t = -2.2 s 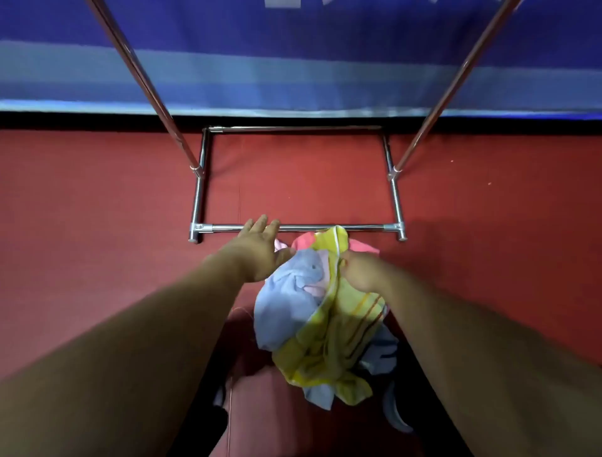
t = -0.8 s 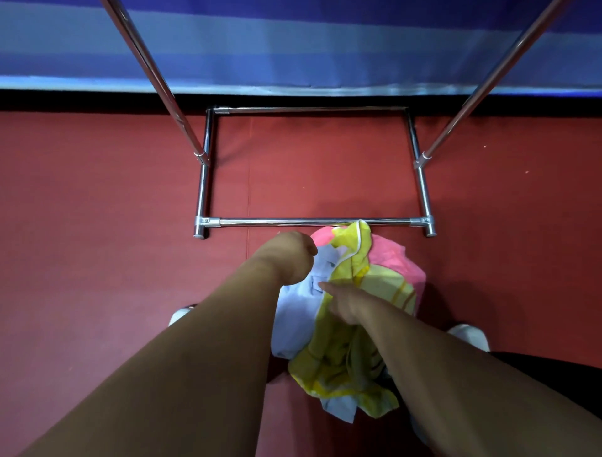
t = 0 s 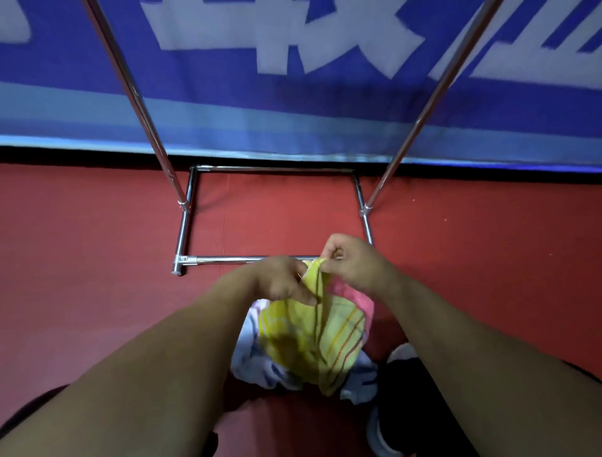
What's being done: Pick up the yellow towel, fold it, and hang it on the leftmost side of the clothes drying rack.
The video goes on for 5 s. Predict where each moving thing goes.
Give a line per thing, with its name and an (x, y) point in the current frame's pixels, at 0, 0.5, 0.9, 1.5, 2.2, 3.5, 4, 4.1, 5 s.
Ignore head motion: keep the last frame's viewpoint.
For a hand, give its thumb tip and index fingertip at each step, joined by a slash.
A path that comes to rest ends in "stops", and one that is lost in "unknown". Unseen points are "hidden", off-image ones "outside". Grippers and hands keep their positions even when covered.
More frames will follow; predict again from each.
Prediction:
left hand: (317, 306)/(306, 295) (312, 112)/(296, 95) unknown
right hand: (324, 270)/(327, 266) outside unknown

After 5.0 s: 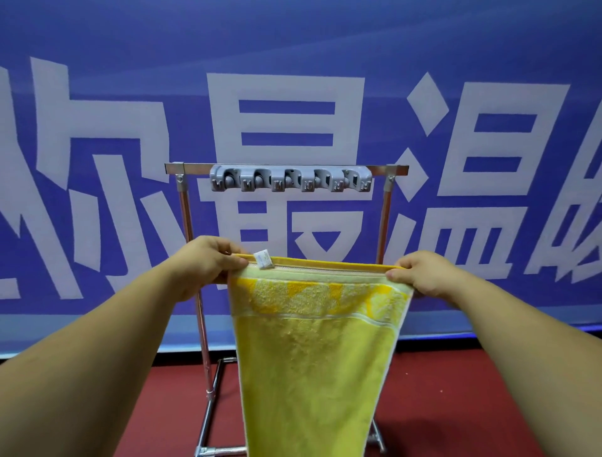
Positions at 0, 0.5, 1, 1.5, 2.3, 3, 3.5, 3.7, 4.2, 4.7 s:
left hand: (245, 264)/(249, 265) (273, 253)/(267, 251) (304, 250)/(304, 242) (310, 256)/(313, 245) (305, 288)/(298, 273) (303, 284)/(289, 285) (275, 264)/(266, 261) (269, 245)/(263, 239) (269, 243)/(265, 228) (289, 250)/(277, 247)
right hand: (387, 275)/(400, 288) (359, 252)/(354, 245) (326, 249)/(323, 251) (320, 245)/(317, 242) (330, 248)/(319, 239) (341, 253)/(337, 251) (347, 255)/(347, 253) (347, 236)/(347, 236) (356, 236)/(350, 220) (343, 243)/(339, 235)

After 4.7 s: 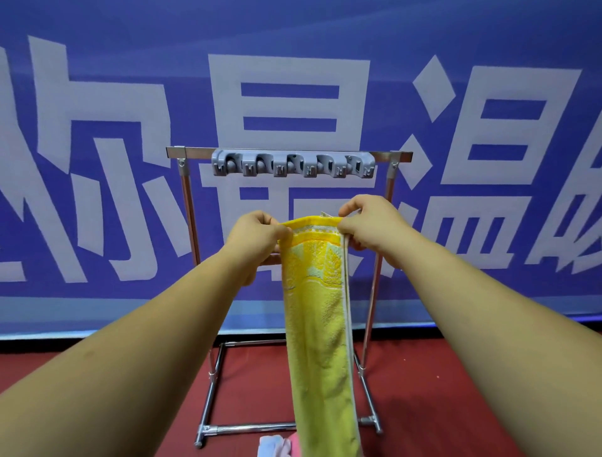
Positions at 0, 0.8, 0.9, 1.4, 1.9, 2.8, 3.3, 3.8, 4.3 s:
yellow towel: (320, 335) (316, 337) (315, 337) (320, 328) (323, 325) (324, 316) (329, 282) (313, 268) (291, 279)
left hand: (290, 234)/(278, 231) (316, 232)/(318, 229) (314, 228)/(323, 227) (317, 246)/(305, 229) (319, 236)/(314, 224) (317, 249)/(321, 237) (319, 271)/(323, 259) (300, 257)/(297, 245) (272, 271)/(276, 276)
right hand: (344, 227)/(340, 219) (318, 226)/(319, 205) (315, 225)/(319, 205) (329, 218)/(318, 197) (332, 209)/(324, 201) (325, 191)/(325, 186) (355, 131)/(357, 127) (384, 140)/(389, 136) (405, 165)/(409, 168)

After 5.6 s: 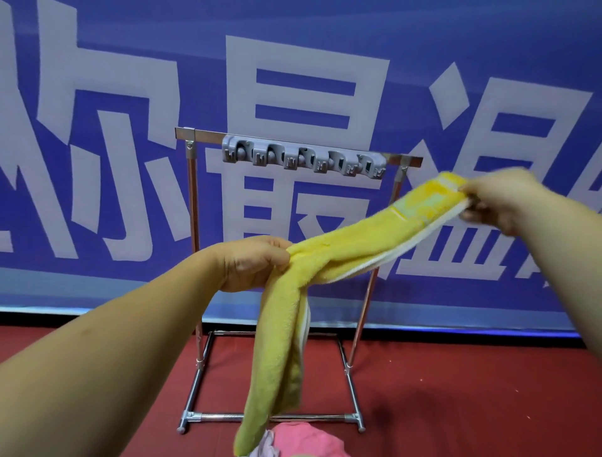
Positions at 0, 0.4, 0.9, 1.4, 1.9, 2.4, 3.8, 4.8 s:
yellow towel: (301, 273) (275, 331) (249, 270) (259, 273) (231, 233) (220, 181) (209, 217) (224, 209)
left hand: (285, 273)/(302, 276) (290, 281)/(322, 276) (230, 226)/(248, 218) (233, 244)/(245, 243) (223, 175)/(218, 176) (207, 148)/(206, 151) (213, 155)/(227, 140) (222, 173)/(217, 135)
right hand: (461, 200)/(464, 203) (307, 262)/(302, 267) (259, 218)/(257, 226) (268, 213)/(267, 218) (256, 162)/(253, 170) (242, 145)/(237, 151) (232, 166)/(235, 154) (290, 171)/(289, 160)

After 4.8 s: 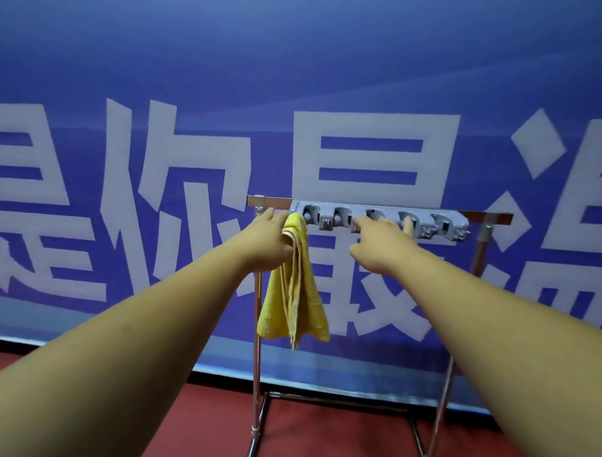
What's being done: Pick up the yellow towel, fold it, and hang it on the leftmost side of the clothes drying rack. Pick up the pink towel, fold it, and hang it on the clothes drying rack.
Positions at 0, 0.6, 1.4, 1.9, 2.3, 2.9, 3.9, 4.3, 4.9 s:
left hand: (293, 246)/(288, 207) (400, 352)/(365, 299) outside outside outside outside outside (406, 373)/(420, 381) (426, 306)/(441, 307)
right hand: (362, 242)/(359, 228) (442, 366)/(433, 317) outside outside outside outside outside (428, 400)/(443, 406) (451, 331)/(461, 336)

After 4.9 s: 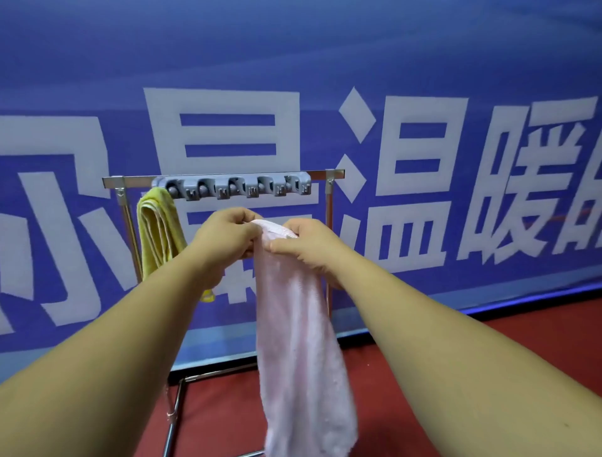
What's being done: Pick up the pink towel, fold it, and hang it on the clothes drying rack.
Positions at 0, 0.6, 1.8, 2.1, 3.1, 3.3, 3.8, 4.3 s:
pale pink towel: (301, 349) (251, 376) (265, 418) (268, 424) (253, 410) (254, 408) (251, 396) (251, 359)
left hand: (255, 234)/(264, 232) (242, 293)/(244, 294) (211, 357)/(207, 359) (233, 372)/(237, 377) (262, 340)/(265, 330) (262, 339)/(265, 330) (236, 322)/(244, 319) (210, 306)/(217, 300)
right hand: (264, 243)/(277, 248) (253, 296)/(258, 303) (330, 374)/(333, 383) (307, 366)/(302, 356) (269, 329)/(277, 340) (267, 328)/(277, 339) (269, 369)/(283, 374) (294, 307)/(300, 307)

